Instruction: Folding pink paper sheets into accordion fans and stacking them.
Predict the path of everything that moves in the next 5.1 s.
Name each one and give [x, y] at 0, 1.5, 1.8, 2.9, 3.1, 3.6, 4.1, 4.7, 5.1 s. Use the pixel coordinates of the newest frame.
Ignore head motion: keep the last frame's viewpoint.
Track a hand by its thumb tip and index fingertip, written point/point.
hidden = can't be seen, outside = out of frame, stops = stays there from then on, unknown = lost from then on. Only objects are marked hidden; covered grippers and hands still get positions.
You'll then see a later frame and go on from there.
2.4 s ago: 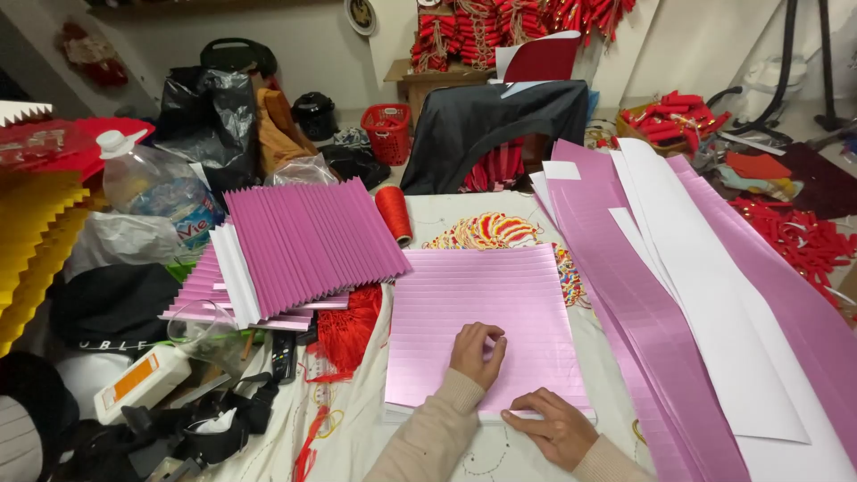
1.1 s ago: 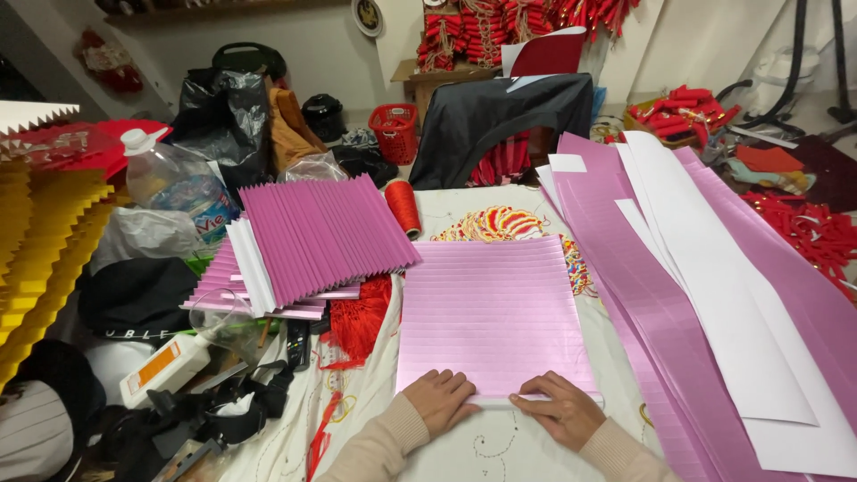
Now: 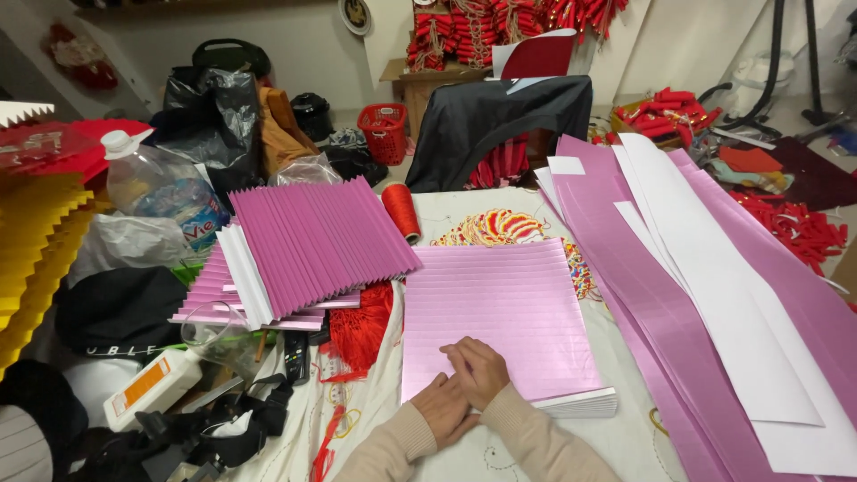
partly pleated pink paper sheet with white back: [498, 325] [501, 326] [509, 321] [551, 291] [556, 273] [561, 233] [508, 322] stops
left hand: [483, 416]/[473, 405] [489, 417]/[496, 394] [490, 408]/[498, 384] [507, 387]/[522, 362] [492, 405]/[524, 364] [538, 429]/[535, 389] [492, 404]/[493, 378] stops
right hand: [454, 350]/[441, 353] [570, 355]/[577, 379] [546, 404]/[566, 420] [534, 381]/[526, 372] [542, 379]/[538, 368] [593, 371]/[597, 343] [531, 402]/[514, 381] [521, 408]/[514, 380] [520, 405]/[543, 388]

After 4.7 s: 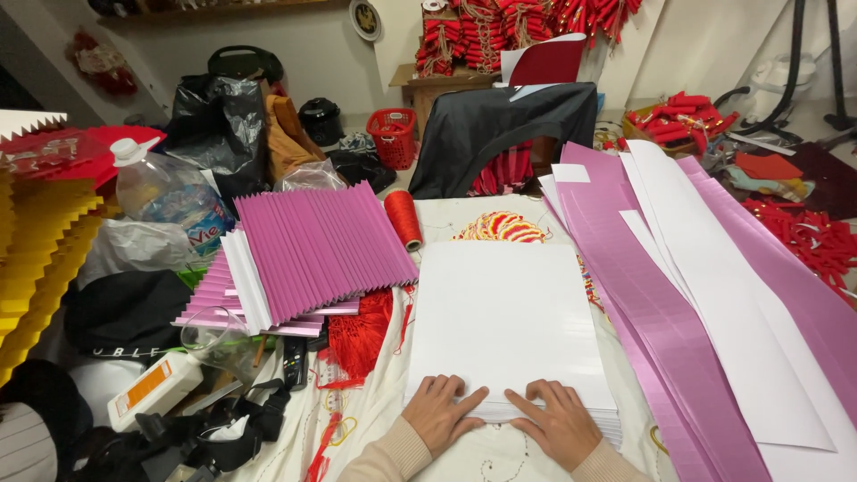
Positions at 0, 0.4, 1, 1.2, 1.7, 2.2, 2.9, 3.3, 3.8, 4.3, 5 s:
left hand: [484, 421]/[484, 391] [484, 415]/[486, 390] [489, 403]/[476, 390] [490, 404]/[476, 391] [490, 414]/[475, 405] [490, 422]/[481, 396] [488, 409]/[472, 401] [492, 402]/[474, 393] [492, 395]/[478, 389] [570, 338]/[561, 340] [489, 328]/[478, 340]
right hand: [513, 422]/[507, 393] [513, 419]/[536, 403] [513, 406]/[536, 395] [512, 406]/[534, 396] [511, 420]/[537, 406] [532, 418]/[548, 407] [533, 404]/[532, 392] [532, 409]/[527, 398] [533, 405]/[523, 392] [535, 404]/[531, 402] [531, 406]/[523, 393]

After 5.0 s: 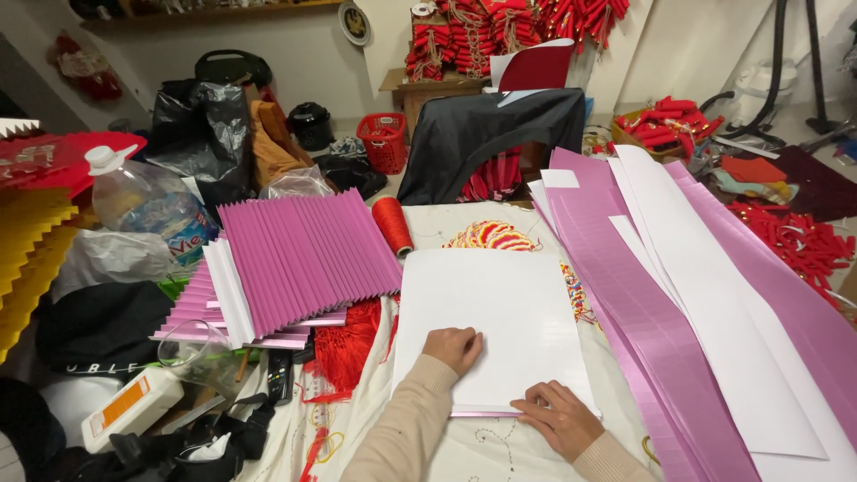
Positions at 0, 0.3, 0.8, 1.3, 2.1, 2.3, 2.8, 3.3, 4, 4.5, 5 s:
left hand: [479, 337]/[468, 349] [466, 323]/[454, 330] [465, 333]/[453, 324] [478, 408]/[466, 399] [461, 414]/[463, 405] [465, 418]/[475, 389] [460, 406]/[465, 381] [464, 415]/[459, 371] [447, 404]/[450, 377] [452, 399]/[458, 371] [452, 398]/[458, 369]
right hand: [521, 417]/[513, 404] [519, 415]/[510, 402] [520, 413]/[515, 401] [519, 415]/[512, 400] [520, 418]/[509, 405] [522, 416]/[510, 403] [518, 421]/[508, 407] [520, 422]/[509, 406] [431, 380]/[425, 359] [461, 341]/[445, 348] [553, 314]/[555, 338]

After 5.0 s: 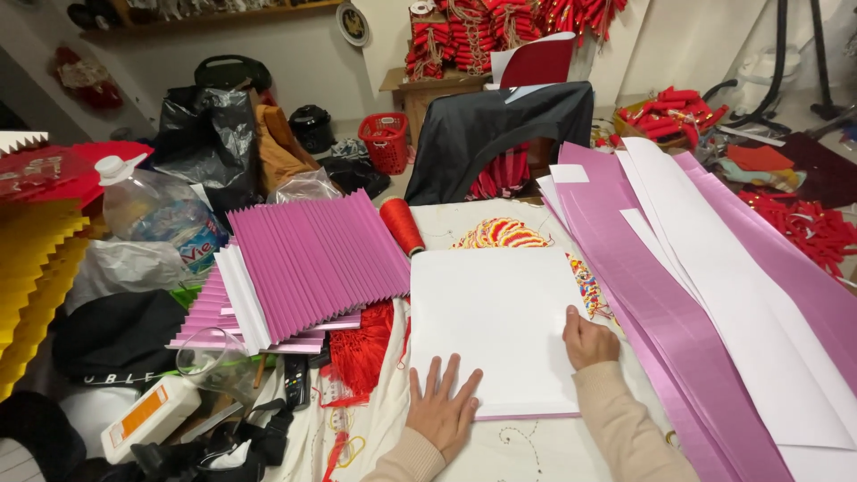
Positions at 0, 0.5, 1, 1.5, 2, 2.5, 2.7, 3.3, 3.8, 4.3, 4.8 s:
partly pleated pink paper sheet with white back: [498, 331] [503, 335] [504, 334] [505, 338] [512, 325] [524, 310] [521, 322] [545, 334] [530, 327] [510, 349] [510, 345]
left hand: [475, 401]/[478, 371] [478, 405]/[479, 374] [498, 421]/[487, 401] [496, 413]/[489, 397] [505, 407]/[499, 385] [501, 406]/[515, 383] [501, 406]/[513, 381] [533, 435]/[526, 392] outside/[580, 478] [493, 446]/[485, 434] [488, 437]/[486, 429]
right hand: [572, 311]/[574, 336] [516, 426]/[515, 405] [516, 416]/[515, 403] [515, 413]/[519, 397] [523, 407]/[524, 399] [523, 407]/[525, 396] [529, 408]/[527, 395] [550, 393]/[554, 383] [565, 414]/[551, 386] [524, 442]/[519, 427] [522, 435]/[520, 429]

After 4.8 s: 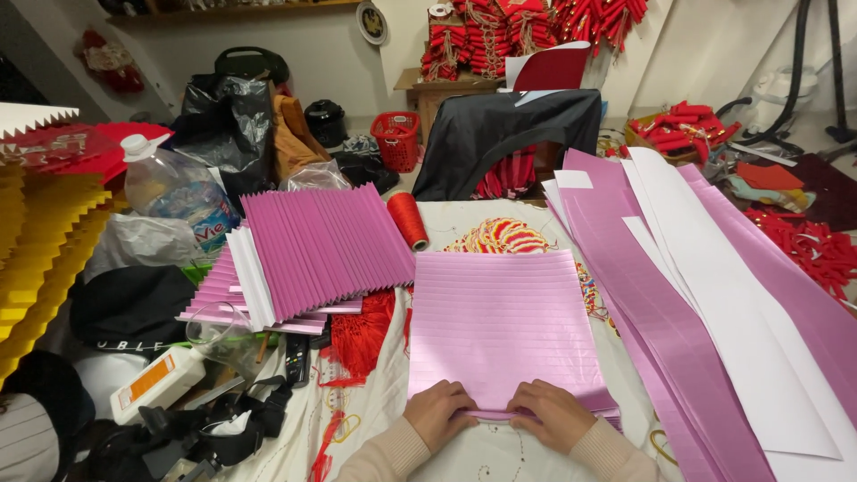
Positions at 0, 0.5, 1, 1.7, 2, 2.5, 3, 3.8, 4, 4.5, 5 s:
partly pleated pink paper sheet with white back: [503, 335] [506, 339] [504, 333] [507, 329] [507, 327] [507, 326] [504, 315] [495, 304] [499, 303] [501, 285] [481, 281]
left hand: [477, 420]/[475, 413] [479, 420]/[472, 413] [476, 419]/[471, 411] [476, 421]/[467, 397] [472, 416]/[447, 387] [473, 400]/[464, 393] [455, 394]/[463, 391] [478, 328]/[454, 303] [482, 322]/[457, 299] [514, 320]/[509, 280] [485, 313]/[484, 297]
right hand: [510, 420]/[509, 415] [529, 439]/[526, 409] [546, 419]/[544, 413] [544, 410]/[543, 402] [543, 416]/[540, 406] [543, 400]/[542, 403] [546, 382]/[548, 391] [534, 336]/[520, 296] [536, 330]/[531, 297] [529, 318]/[532, 303] [559, 313]/[559, 291]

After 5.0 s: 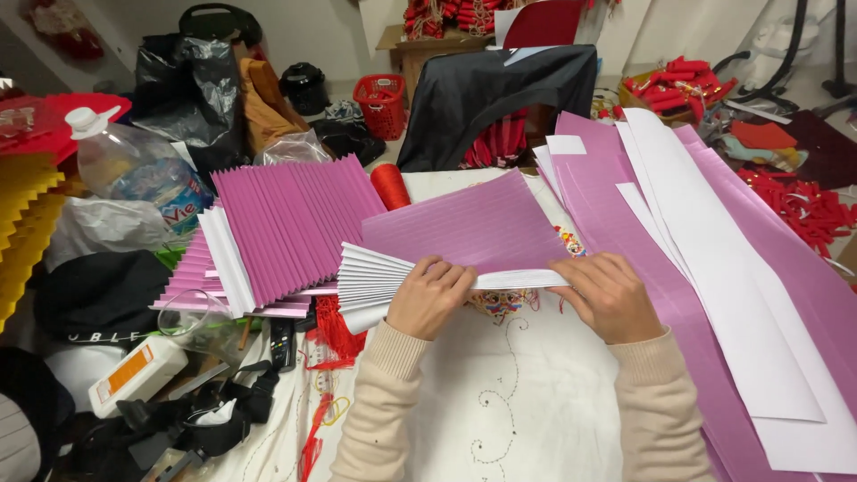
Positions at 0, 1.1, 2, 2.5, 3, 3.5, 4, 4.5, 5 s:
partly pleated pink paper sheet with white back: [469, 257] [469, 274] [467, 290] [474, 295] [503, 294] [516, 287] [539, 298] [556, 299] [559, 290]
left hand: [474, 290]/[473, 273] [519, 304]/[517, 287] [537, 309]/[532, 299] [543, 335]/[531, 289] [544, 318]/[532, 313] [529, 308]/[521, 297] [529, 329]/[512, 330] [550, 355]/[528, 317] [538, 323]/[522, 328]
right hand: [551, 289]/[551, 267] [566, 299]/[549, 291] [537, 289]/[557, 298] [577, 284]/[594, 310] [561, 284]/[578, 309] [538, 282]/[544, 279] [561, 292]/[580, 310] [559, 302]/[577, 316] [534, 296]/[555, 316]

